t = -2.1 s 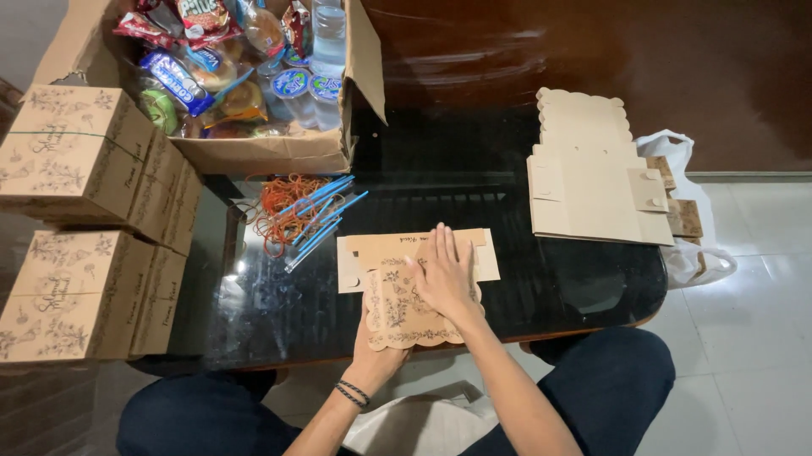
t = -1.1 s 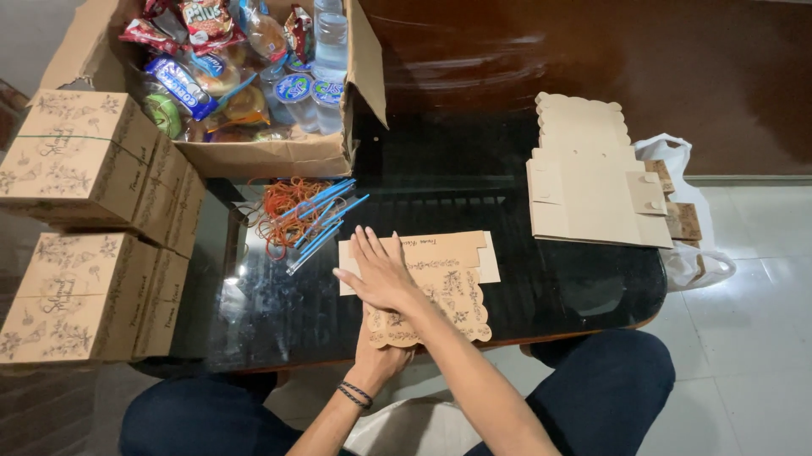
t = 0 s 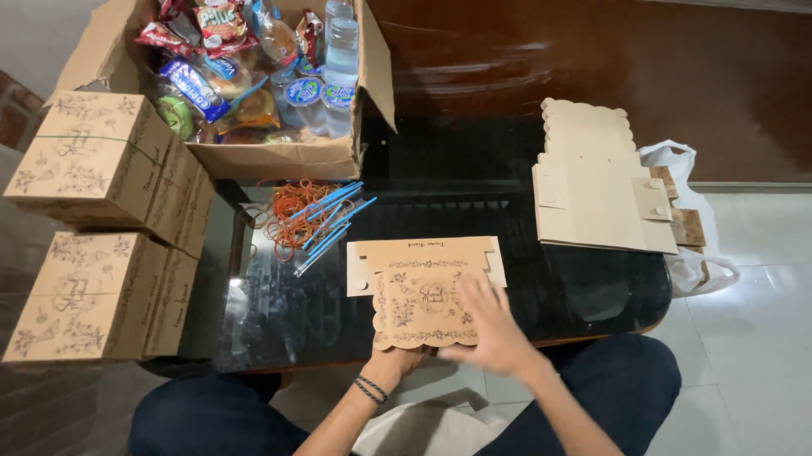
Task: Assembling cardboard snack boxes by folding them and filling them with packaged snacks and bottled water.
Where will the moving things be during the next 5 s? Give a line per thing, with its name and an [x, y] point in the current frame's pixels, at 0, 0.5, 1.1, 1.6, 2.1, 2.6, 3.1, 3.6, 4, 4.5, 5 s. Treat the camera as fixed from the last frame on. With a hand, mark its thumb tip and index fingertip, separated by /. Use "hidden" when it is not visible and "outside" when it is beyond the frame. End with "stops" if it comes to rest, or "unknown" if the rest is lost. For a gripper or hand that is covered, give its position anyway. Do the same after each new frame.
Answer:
brown cardboard snack box with scalloped floral lid: [426, 289] [421, 286] [429, 277] stops
left hand: [444, 324]/[444, 285] [440, 331]/[432, 297] [451, 353]/[436, 300] [444, 359]/[437, 305] [445, 359]/[439, 302] [443, 358]/[441, 302] [448, 336]/[431, 294] [419, 308]/[424, 285] [413, 306]/[416, 275] stops
right hand: [437, 358]/[455, 280] [464, 321]/[446, 285] [481, 241]/[472, 243] [478, 203]/[464, 200] [469, 256]/[457, 238] [455, 270]/[447, 250] [457, 272]/[448, 249] [432, 291]/[446, 255] [416, 271]/[425, 244] [382, 252]/[395, 223] [434, 247]/[446, 216]

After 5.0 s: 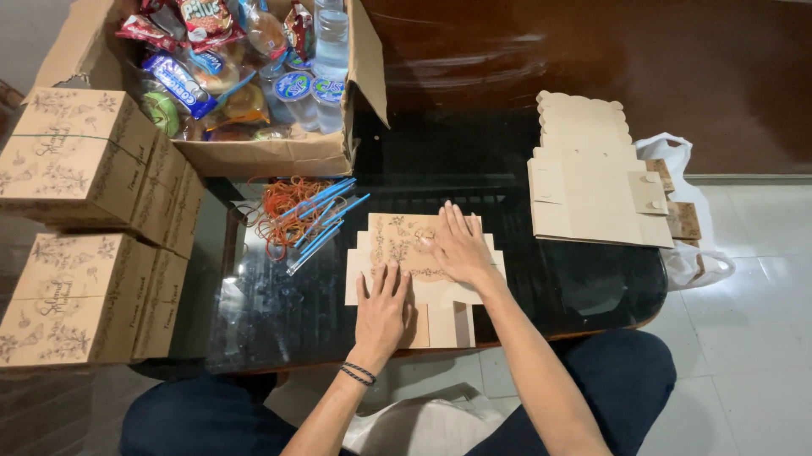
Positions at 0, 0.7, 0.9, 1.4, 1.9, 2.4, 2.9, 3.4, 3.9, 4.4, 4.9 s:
brown cardboard snack box with scalloped floral lid: [425, 269] [427, 268] [428, 263] [431, 244] [426, 249] [430, 250] [429, 249] [429, 242] [426, 234] [428, 233] [422, 230]
left hand: [406, 305]/[408, 274] [412, 308]/[407, 305] [413, 304]/[416, 278] [433, 217]/[431, 187] [434, 222]/[425, 199] [425, 367]/[423, 283] [406, 351]/[412, 287] [404, 296]/[395, 273] [393, 274]/[376, 264] [487, 298]/[479, 274] [479, 285]/[470, 292]
right hand: [428, 245]/[440, 212] [486, 289]/[498, 249] [480, 297]/[494, 255] [474, 297]/[487, 257] [473, 293]/[490, 248] [473, 368]/[462, 284] [470, 357]/[457, 279] [460, 328]/[461, 272] [469, 277]/[472, 269] [477, 273]/[472, 265] [496, 271]/[504, 273]

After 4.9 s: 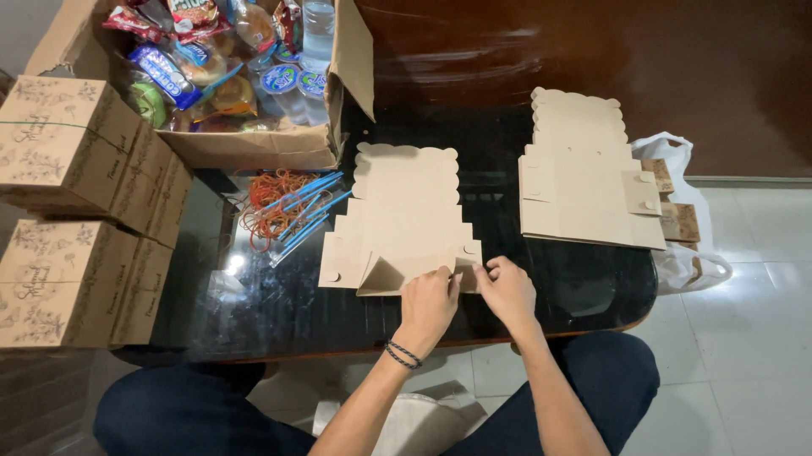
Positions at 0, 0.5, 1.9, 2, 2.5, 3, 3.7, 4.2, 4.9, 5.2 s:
left hand: [456, 281]/[447, 287] [448, 272]/[444, 281] [441, 264]/[438, 275] [440, 263]/[437, 274] [437, 265]/[435, 275] [440, 266]/[437, 270] [445, 275]/[444, 256] [445, 277]/[447, 258] [431, 296]/[435, 267] [328, 288]/[325, 267]
right hand: [475, 267]/[485, 269] [471, 274]/[484, 275] [457, 264]/[454, 274] [458, 264]/[454, 274] [455, 267]/[454, 277] [449, 265]/[445, 276] [455, 261]/[447, 264] [457, 267]/[444, 265] [448, 269]/[461, 288] [443, 277]/[460, 291]

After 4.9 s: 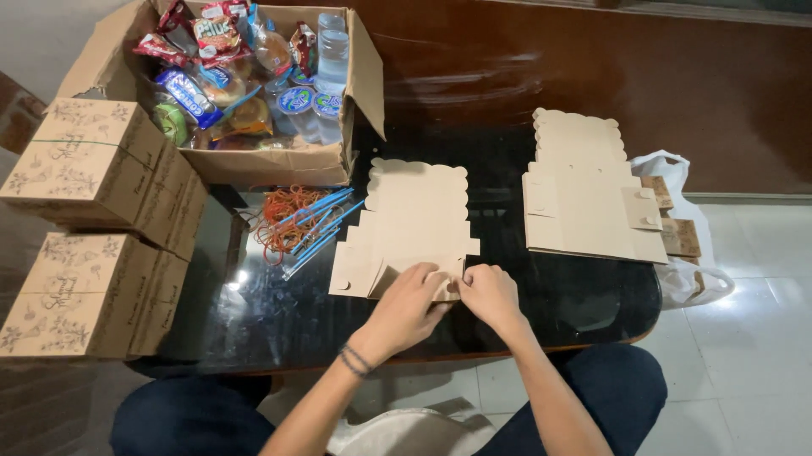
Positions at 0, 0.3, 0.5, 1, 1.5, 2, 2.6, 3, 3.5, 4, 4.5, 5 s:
left hand: [443, 306]/[447, 279] [343, 299]/[341, 278] [336, 290]/[320, 280] [353, 299]/[334, 287] [359, 295]/[365, 296] [374, 299]/[381, 301] [389, 303]/[397, 306] [392, 301]/[400, 303] [400, 296]/[403, 303] [400, 295]/[408, 302] [399, 301]/[402, 301] [396, 294]/[398, 293]
right hand: [458, 281]/[471, 299] [454, 289]/[470, 303] [453, 305]/[469, 315] [456, 303]/[472, 310] [465, 279]/[479, 289] [393, 315]/[409, 309] [401, 306]/[401, 298] stops

